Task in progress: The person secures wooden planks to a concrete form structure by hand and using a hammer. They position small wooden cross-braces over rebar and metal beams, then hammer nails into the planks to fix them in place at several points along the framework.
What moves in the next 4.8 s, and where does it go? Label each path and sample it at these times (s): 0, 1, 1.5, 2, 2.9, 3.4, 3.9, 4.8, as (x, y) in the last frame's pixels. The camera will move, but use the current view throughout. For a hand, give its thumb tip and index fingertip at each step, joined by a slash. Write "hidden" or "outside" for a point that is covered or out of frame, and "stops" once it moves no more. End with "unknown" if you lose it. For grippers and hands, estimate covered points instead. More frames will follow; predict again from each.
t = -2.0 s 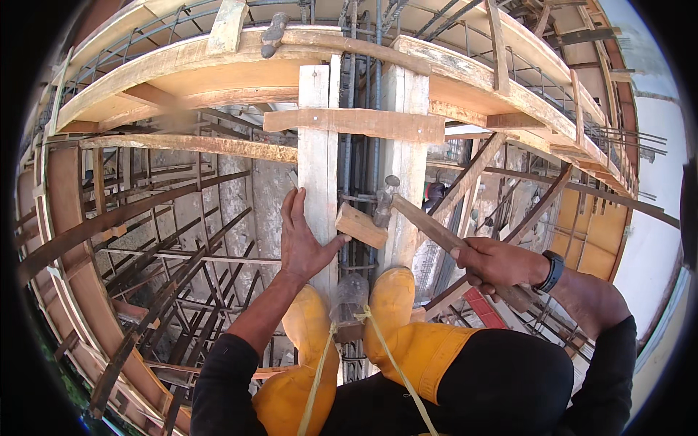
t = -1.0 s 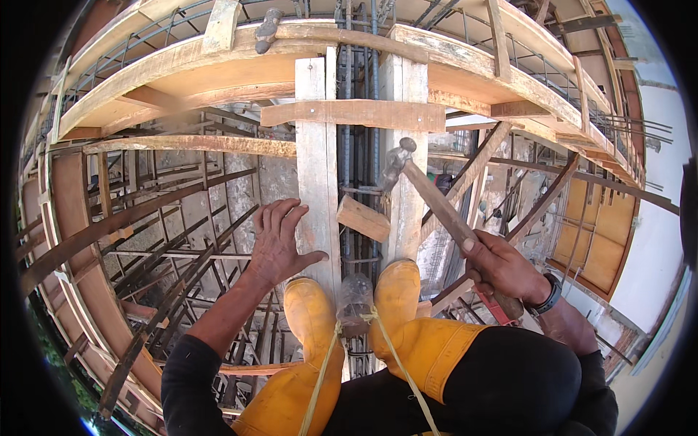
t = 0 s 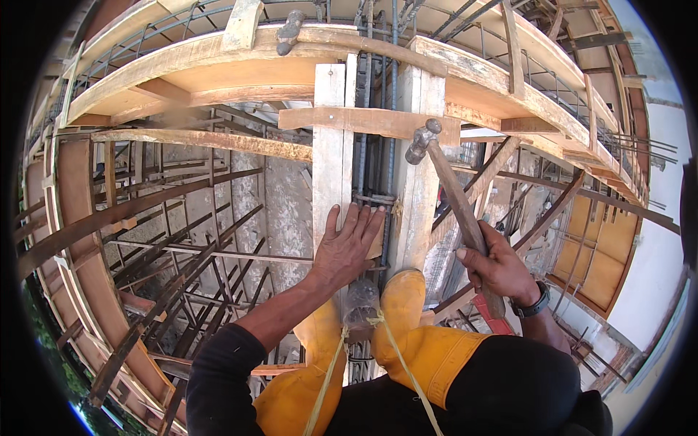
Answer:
small wooden block: (374, 242) (182, 324) outside outside outside outside hidden outside
ball-peen hammer with dark wooden handle: (458, 205) (470, 204) outside outside outside outside hidden hidden
hammer with light wooden handle: (351, 41) (351, 41) (351, 41) (351, 41) outside outside stops
left hand: (372, 263)/(375, 214) (148, 323)/(194, 288) outside outside/(215, 429) outside/(307, 423) outside unknown
right hand: (458, 251)/(462, 239) (503, 265)/(518, 249) unknown

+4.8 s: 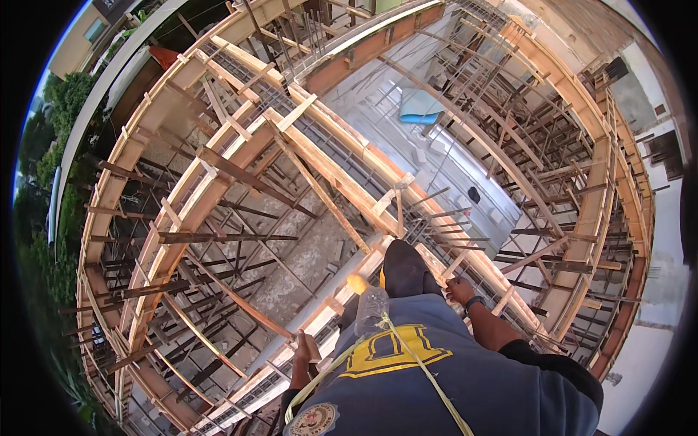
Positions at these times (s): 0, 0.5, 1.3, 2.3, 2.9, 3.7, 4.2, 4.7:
small wooden block: (311, 348) (319, 319) (322, 243) (295, 145) (262, 118) (258, 87) (215, 113) (170, 148)
left hand: (300, 331)/(315, 341) (305, 301)/(322, 310) (307, 224)/(327, 235) (275, 132)/(295, 158) (243, 114)/(263, 128) (242, 98)/(263, 97) (245, 99)/(263, 95) (156, 148)/(174, 156)
right hand: (448, 279)/(447, 282) (437, 230)/(437, 236) (427, 132)/(428, 138) (343, 40)/(347, 43) (285, 37)/(290, 39) (193, 60)/(196, 61) (177, 91)/(181, 91) (161, 100)/(164, 101)

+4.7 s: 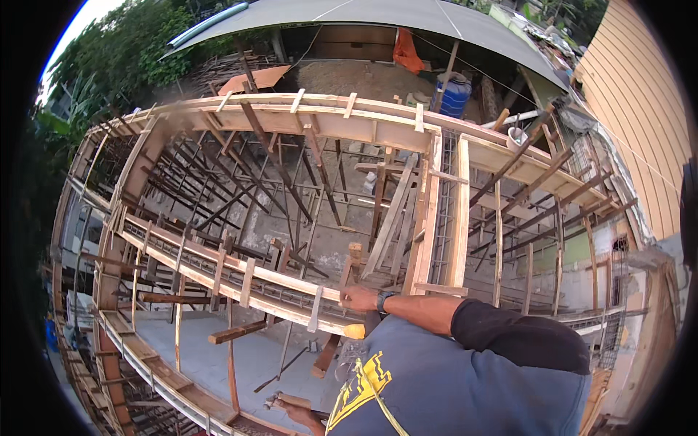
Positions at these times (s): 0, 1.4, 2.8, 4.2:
small wooden block: (293, 402) (283, 272) hidden (350, 402)
ball-peen hammer with dark wooden handle: (277, 401) (410, 262) (417, 324) (403, 270)
left hand: (280, 395)/(291, 394) (276, 248)/(287, 263) (277, 331)/(281, 344) (334, 391)/(346, 391)
right hand: (343, 303)/(345, 297) (406, 285)/(408, 287) (410, 336)/(412, 340) (398, 279)/(408, 282)

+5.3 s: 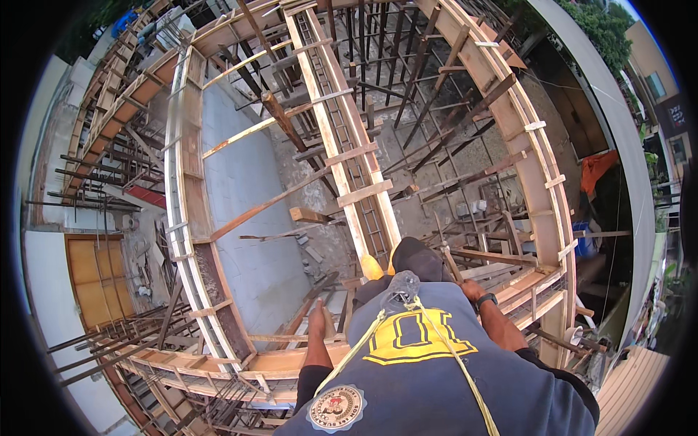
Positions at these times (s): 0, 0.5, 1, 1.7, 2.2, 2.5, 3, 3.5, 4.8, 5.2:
small wooden block: (327, 323) (314, 249) (297, 185) (259, 87) hidden hidden hidden hidden hidden hidden
ball-peen hammer with dark wooden handle: (454, 268) (439, 175) (416, 90) (384, 41) (367, 17) (362, 16) (348, 33) (341, 5) outside outside
left hand: (323, 300)/(332, 309) (306, 220)/(315, 236) (290, 164)/(300, 180) (262, 75)/(266, 87) (269, 42)/(272, 52) (254, 11)/(254, 19) outside outside/(248, 4) outside outside
right hand: (453, 285)/(461, 285) (447, 243)/(454, 249) (414, 100)/(421, 113) (381, 105)/(386, 113) (360, 19)/(365, 29) (356, 15)/(363, 25) (340, 33)/(341, 39) (333, 7)/(335, 11) outside outside

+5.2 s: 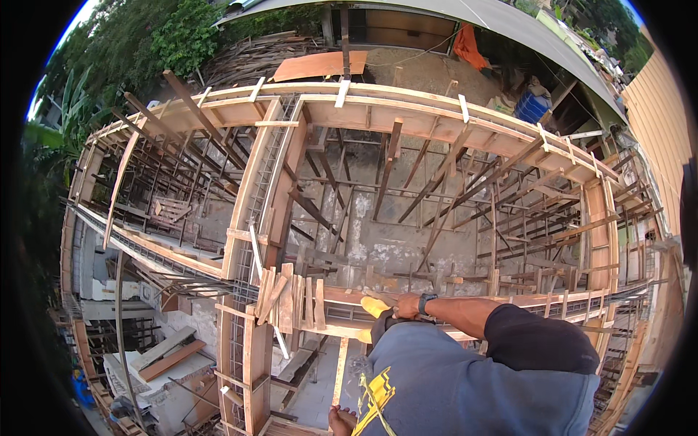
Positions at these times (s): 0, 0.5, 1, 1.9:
ball-peen hammer with dark wooden handle: (382, 296) (412, 302) (397, 297) (305, 360)
left hand: (334, 407)/(345, 405) (333, 399)/(343, 403) (327, 380)/(332, 380) (283, 370)/(288, 359)
right hand: (393, 321)/(397, 312) (415, 324)/(424, 319) (409, 318)/(416, 313) (349, 343)/(346, 323)

